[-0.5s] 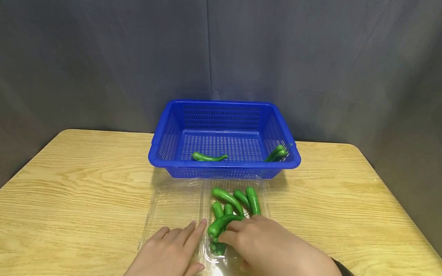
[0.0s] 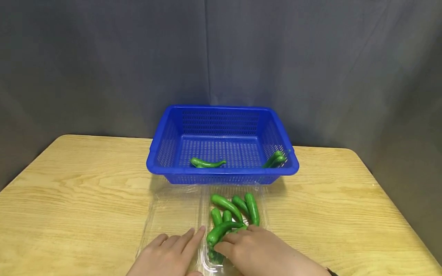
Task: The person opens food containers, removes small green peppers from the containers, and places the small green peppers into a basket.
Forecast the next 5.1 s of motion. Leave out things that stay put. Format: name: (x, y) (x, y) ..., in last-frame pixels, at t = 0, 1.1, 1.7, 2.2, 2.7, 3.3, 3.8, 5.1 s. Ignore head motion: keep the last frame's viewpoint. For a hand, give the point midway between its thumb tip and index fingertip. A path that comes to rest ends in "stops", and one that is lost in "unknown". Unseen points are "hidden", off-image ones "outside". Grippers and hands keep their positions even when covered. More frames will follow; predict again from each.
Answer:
small green pepper: hidden hidden hidden hidden hidden (226, 248) (224, 243) (232, 200)
right hand: (220, 257) (221, 259) (216, 258) (223, 256) (227, 254) (234, 252) (231, 246) (232, 198)

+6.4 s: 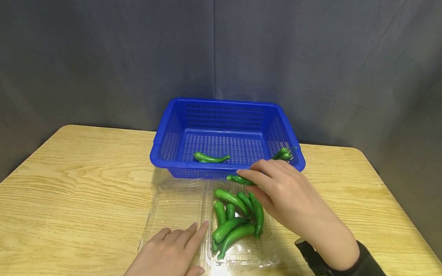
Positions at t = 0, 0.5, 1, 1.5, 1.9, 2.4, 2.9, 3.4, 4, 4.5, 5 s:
small green pepper: (243, 181) (244, 179) (244, 178) (244, 179) (247, 175) (252, 171) (254, 164) (258, 163) (258, 163) hidden hidden
right hand: (243, 178) (245, 175) (244, 175) (243, 176) (246, 173) (250, 169) (252, 162) (257, 161) (258, 160) (257, 161) (254, 164)

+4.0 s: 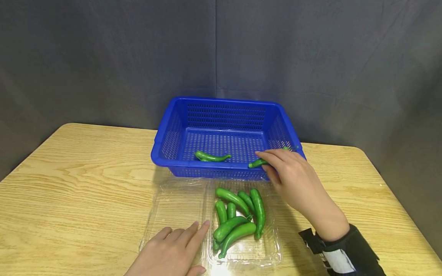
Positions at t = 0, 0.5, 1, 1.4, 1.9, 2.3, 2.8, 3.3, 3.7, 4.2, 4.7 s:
right hand: (259, 159) (258, 160) (255, 163) (254, 165) (250, 172) (248, 178) (248, 187) (247, 199) (244, 207) (242, 212) (242, 213)

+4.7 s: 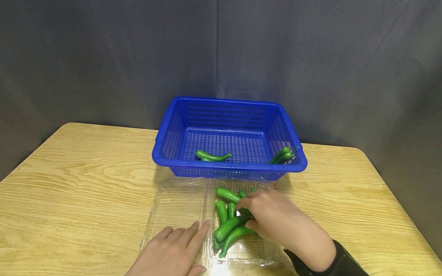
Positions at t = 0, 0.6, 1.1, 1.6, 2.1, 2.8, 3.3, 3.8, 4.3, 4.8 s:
right hand: (242, 213) (248, 202) (246, 201) (246, 202) (247, 201) (249, 199) (251, 192) (255, 194) (252, 190) (254, 189)

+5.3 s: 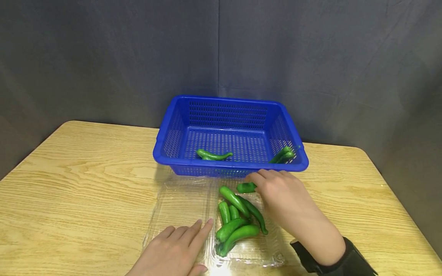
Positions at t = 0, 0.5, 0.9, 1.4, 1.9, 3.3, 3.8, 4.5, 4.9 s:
small green pepper: (249, 188) (243, 183) (242, 181) (245, 174) (249, 167) (257, 159) (256, 158) (254, 159) (252, 160)
right hand: (255, 181) (248, 178) (248, 175) (251, 170) (254, 167) (262, 159) stops

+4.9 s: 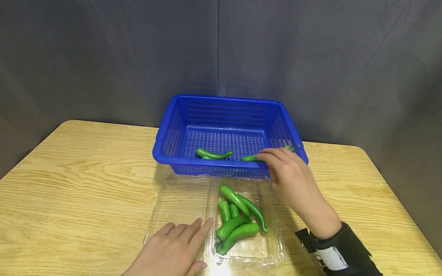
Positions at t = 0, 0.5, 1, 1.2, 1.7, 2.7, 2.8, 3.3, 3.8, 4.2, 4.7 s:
right hand: (262, 158) (261, 159) (263, 157) (261, 159) (254, 166) (251, 177) (250, 179) (246, 189) (246, 203) (243, 209) (238, 210)

